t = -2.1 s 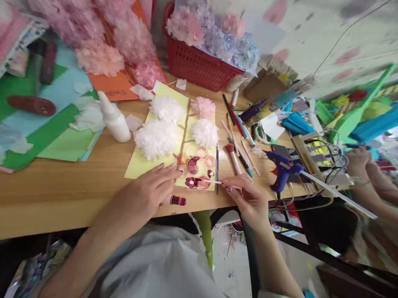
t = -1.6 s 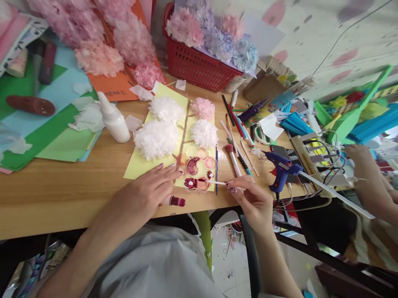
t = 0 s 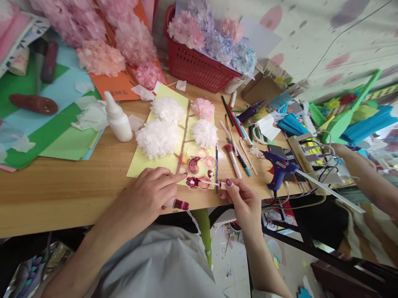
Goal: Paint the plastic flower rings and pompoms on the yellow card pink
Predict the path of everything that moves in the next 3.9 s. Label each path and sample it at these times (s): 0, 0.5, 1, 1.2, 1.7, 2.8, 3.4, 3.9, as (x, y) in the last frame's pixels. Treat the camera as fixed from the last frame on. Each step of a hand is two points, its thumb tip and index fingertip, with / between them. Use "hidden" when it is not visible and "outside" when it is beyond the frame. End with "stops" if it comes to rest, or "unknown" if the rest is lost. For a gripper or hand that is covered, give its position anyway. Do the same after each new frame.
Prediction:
pale pink lip gloss tube with dark red neck: (178, 204) (178, 202) (179, 202) (178, 202) (173, 204) (195, 211) (193, 217) (166, 188)
pale pink lip gloss cap with white wand: (226, 185) (228, 187) (231, 187) (241, 189) (234, 212) (218, 213) (218, 218) (252, 194)
left hand: (165, 189)/(168, 204) (168, 191)/(167, 205) (166, 190)/(170, 203) (168, 190)/(167, 206) (160, 190)/(164, 207) (164, 209)/(179, 219) (166, 212)/(178, 223) (152, 185)/(170, 183)
right hand: (228, 181)/(220, 184) (229, 183)/(223, 184) (232, 185)/(227, 184) (242, 188)/(236, 185) (238, 217)/(230, 211) (227, 209)/(215, 212) (211, 216)/(210, 223) (259, 187)/(250, 191)

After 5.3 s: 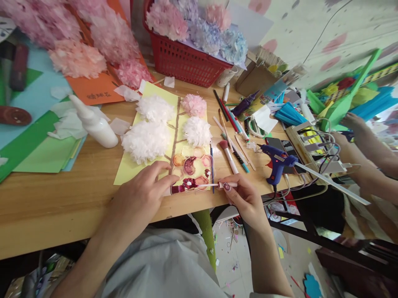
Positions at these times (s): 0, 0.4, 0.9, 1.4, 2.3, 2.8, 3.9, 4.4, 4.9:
pale pink lip gloss cap with white wand: (226, 185) (227, 185) (229, 186) (228, 189) (228, 184) (230, 182) (227, 183) (231, 183) (244, 180)
right hand: (225, 185)/(219, 184) (225, 185)/(220, 185) (229, 186)/(224, 184) (229, 185)/(223, 184) (226, 178)/(221, 182) (231, 173)/(225, 186) (223, 171)/(226, 193) (225, 170)/(225, 189) (244, 170)/(239, 187)

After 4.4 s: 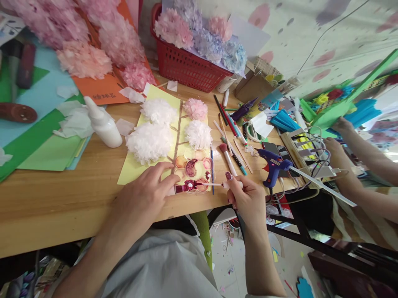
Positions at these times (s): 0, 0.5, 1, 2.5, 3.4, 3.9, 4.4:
pale pink lip gloss tube with dark red neck: (178, 189) (177, 189) (168, 188) (166, 222) (40, 154) (128, 104) (128, 104)
pale pink lip gloss cap with white wand: (230, 185) (243, 182) (249, 181) (186, 221) (60, 133) (118, 85) (118, 85)
reddish-brown lip tint bottle: (6, 112) (6, 112) (6, 112) (6, 112) (6, 112) (34, 127) (76, 150)
reddish-brown lip tint cap with applicator: (26, 113) (26, 113) (26, 113) (26, 113) (26, 113) (46, 129) (82, 154)
left hand: (160, 185)/(178, 180) (156, 186)/(177, 180) (168, 185)/(167, 193) (158, 215)/(159, 233) (57, 148)/(54, 165) outside/(39, 109) (67, 152)/(37, 87)
right hand: (225, 172)/(225, 190) (244, 172)/(239, 189) (256, 185)/(253, 181) (193, 231)/(196, 232) unknown

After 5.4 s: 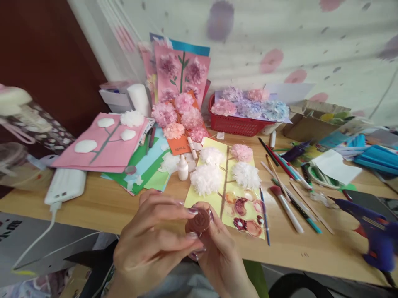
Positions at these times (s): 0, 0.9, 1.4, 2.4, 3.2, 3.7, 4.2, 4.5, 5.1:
reddish-brown lip tint bottle: (194, 224) (193, 237) (210, 230) (227, 239) (226, 244) (231, 247) (232, 241) (225, 230) (237, 223)
reddish-brown lip tint cap with applicator: (200, 220) (207, 239) (215, 231) (269, 252) (271, 263) (264, 263) (266, 257) (279, 252) (285, 222)
left hand: (191, 238)/(185, 246) (214, 243)/(203, 222) (222, 244)/(214, 213) (218, 224)/(220, 253) (217, 226)/(228, 247) (224, 233)/(232, 248) (227, 228)/(231, 243) (218, 218)/(227, 232) (234, 229)/(242, 213)
right hand: (208, 214)/(197, 211) (214, 235)/(207, 226) (224, 228)/(217, 221) (273, 267)/(274, 257) (269, 282)/(275, 265) (263, 281)/(262, 265) (269, 270)/(272, 252) (291, 266)/(289, 240) (288, 231)/(283, 218)

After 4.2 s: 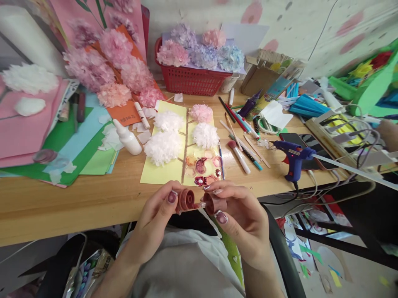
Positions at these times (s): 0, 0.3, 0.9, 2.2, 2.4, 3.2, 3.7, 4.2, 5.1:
reddish-brown lip tint bottle: (185, 199) (180, 191) (196, 182) (199, 183) (199, 183) (186, 189) (188, 202) (191, 200) (194, 172)
reddish-brown lip tint cap with applicator: (213, 203) (227, 194) (237, 168) (226, 163) (225, 162) (225, 185) (216, 200) (214, 200) (246, 168)
left hand: (177, 189)/(188, 201) (170, 182)/(185, 192) (194, 187)/(201, 171) (199, 188)/(203, 178) (199, 187)/(203, 177) (189, 198)/(182, 182) (191, 212)/(181, 198) (190, 206)/(183, 196) (191, 180)/(195, 165)
right hand: (217, 213)/(218, 197) (236, 202)/(235, 182) (239, 175)/(236, 166) (235, 169)/(220, 168) (236, 168)/(221, 169) (233, 187)/(228, 172) (219, 210)/(212, 192) (215, 204)/(210, 189) (247, 171)/(246, 163)

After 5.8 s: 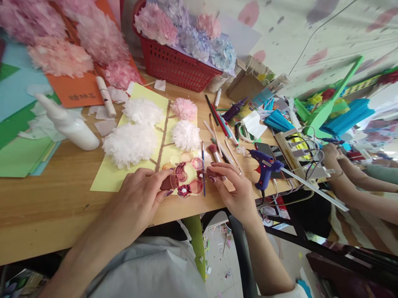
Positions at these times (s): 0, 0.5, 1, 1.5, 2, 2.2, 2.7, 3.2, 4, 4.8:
reddish-brown lip tint bottle: (169, 182) (170, 183) (164, 182) (169, 194) (174, 196) (176, 191) (178, 192) (179, 192) (177, 191) (171, 196)
reddish-brown lip tint cap with applicator: (213, 174) (210, 172) (226, 171) (215, 196) (227, 182) (221, 177) (216, 175) (214, 176) (218, 171) (210, 206)
left hand: (163, 190)/(172, 173) (162, 189)/(173, 174) (158, 189)/(168, 171) (164, 197)/(170, 184) (167, 201)/(182, 181) (169, 196)/(181, 178) (170, 196)/(184, 180) (171, 197)/(182, 182) (171, 197)/(182, 181) (163, 200)/(175, 187)
right hand: (217, 178)/(207, 170) (220, 179)/(203, 175) (229, 173)/(226, 163) (228, 194)/(218, 182) (227, 186)/(228, 177) (221, 182)/(217, 177) (221, 183)/(207, 179) (221, 189)/(203, 182) (233, 183)/(211, 180) (217, 205)/(209, 190)

